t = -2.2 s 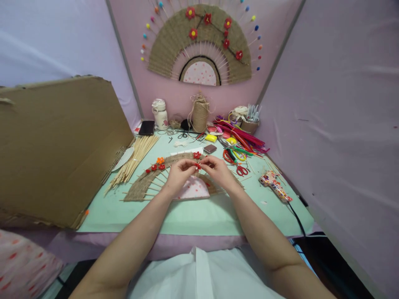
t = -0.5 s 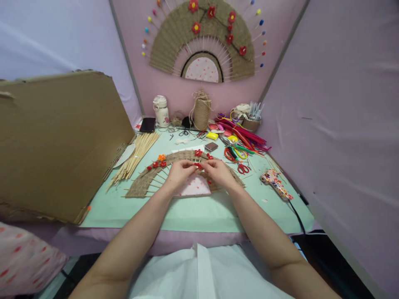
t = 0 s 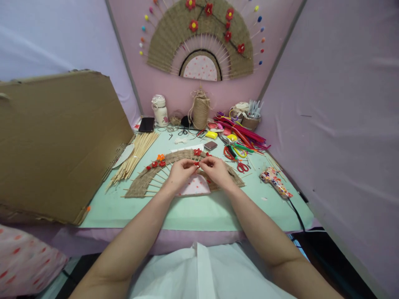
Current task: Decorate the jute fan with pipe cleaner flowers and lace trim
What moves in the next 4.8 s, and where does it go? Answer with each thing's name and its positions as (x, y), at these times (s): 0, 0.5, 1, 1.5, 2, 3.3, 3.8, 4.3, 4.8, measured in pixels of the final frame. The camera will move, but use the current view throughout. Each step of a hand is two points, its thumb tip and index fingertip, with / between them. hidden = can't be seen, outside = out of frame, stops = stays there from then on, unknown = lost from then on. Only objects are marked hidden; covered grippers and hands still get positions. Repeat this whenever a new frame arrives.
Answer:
right hand: (200, 164)/(200, 166) (201, 167)/(199, 168) (204, 164)/(204, 165) (202, 164)/(204, 165) (202, 163)/(204, 162) (201, 165)/(203, 163) (199, 164)/(202, 162) (205, 156)/(205, 159) (200, 163)/(199, 159)

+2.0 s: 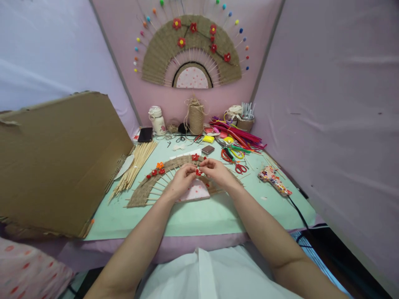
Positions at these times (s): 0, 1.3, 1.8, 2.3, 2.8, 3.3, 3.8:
small red pipe cleaner flower: (198, 174) (198, 172) (197, 171) (194, 165) (196, 166) (195, 168) (153, 156)
left hand: (197, 174)/(198, 174) (195, 172)/(198, 172) (194, 173)/(197, 171) (194, 167)/(194, 165) (197, 169)/(196, 167) (198, 170)/(195, 165) (160, 159)/(156, 153)
right hand: (199, 168)/(201, 167) (198, 170)/(199, 168) (196, 169)/(199, 167) (201, 161)/(201, 164) (197, 168)/(196, 165) (198, 171)/(195, 166) (263, 172)/(266, 167)

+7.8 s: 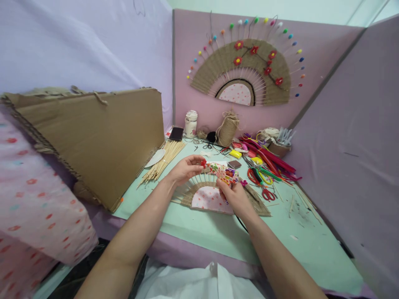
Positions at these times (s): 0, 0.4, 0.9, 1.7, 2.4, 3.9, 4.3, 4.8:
right hand: (218, 179)/(224, 193) (217, 180)/(223, 195) (216, 180)/(222, 194) (216, 182)/(222, 194) (216, 182)/(219, 190) (217, 182)/(216, 186) stops

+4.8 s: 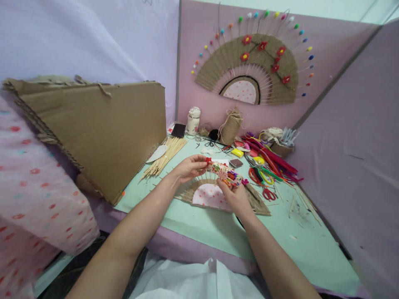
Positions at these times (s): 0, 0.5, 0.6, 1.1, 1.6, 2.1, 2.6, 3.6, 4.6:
floral patterned hot glue gun: (226, 174) (226, 174) (226, 173) (227, 172) (234, 174) (249, 183) stops
left hand: (207, 164)/(206, 160) (207, 162)/(205, 160) (207, 162)/(205, 160) (207, 163)/(205, 161) (203, 156)/(200, 153) (201, 160)/(201, 162) (205, 163)/(202, 164) (204, 164)/(208, 158) (204, 163)/(208, 161)
right hand: (219, 179)/(216, 181) (219, 179)/(217, 180) (219, 178)/(217, 178) (220, 177)/(218, 178) (226, 177)/(225, 181) (240, 184)/(236, 185) stops

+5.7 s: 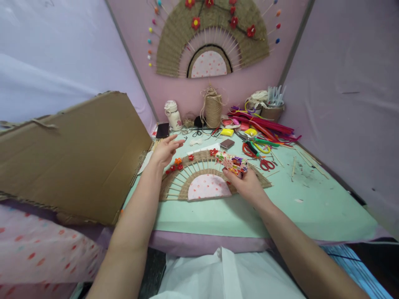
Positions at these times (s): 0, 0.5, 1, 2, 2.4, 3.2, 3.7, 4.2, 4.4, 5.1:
floral patterned hot glue gun: (234, 164) (236, 166) (238, 164) (308, 167) (304, 177) (307, 182) stops
left hand: (180, 146)/(179, 137) (180, 150)/(178, 145) (181, 149)/(182, 155) (196, 165)/(198, 169) (226, 197)/(242, 194) (173, 160)/(175, 155) (184, 160)/(186, 160) stops
right hand: (225, 171)/(224, 168) (226, 171)/(225, 170) (228, 170)/(227, 169) (305, 174)/(310, 171) (301, 184)/(313, 176) (191, 154)/(189, 154) (191, 159)/(189, 160) (193, 159)/(191, 161) (193, 159)/(192, 160) (193, 157)/(191, 155)

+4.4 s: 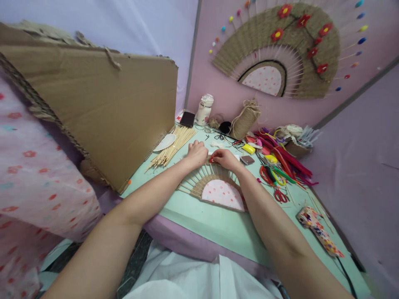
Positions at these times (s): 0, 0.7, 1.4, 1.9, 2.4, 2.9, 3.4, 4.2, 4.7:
left hand: (205, 155)/(206, 158) (206, 155)/(206, 158) (211, 155)/(213, 154) (210, 157)/(212, 158) (211, 157)/(212, 158) (205, 150)/(210, 148) (202, 146)/(203, 143) (215, 157)/(214, 155) (212, 157)/(212, 157)
right hand: (213, 159)/(211, 159) (215, 157)/(212, 154) (219, 155)/(214, 152) (213, 159)/(212, 154) (212, 159)/(211, 154) (235, 158)/(234, 153) (282, 173)/(279, 176) (327, 234)/(334, 226) unknown

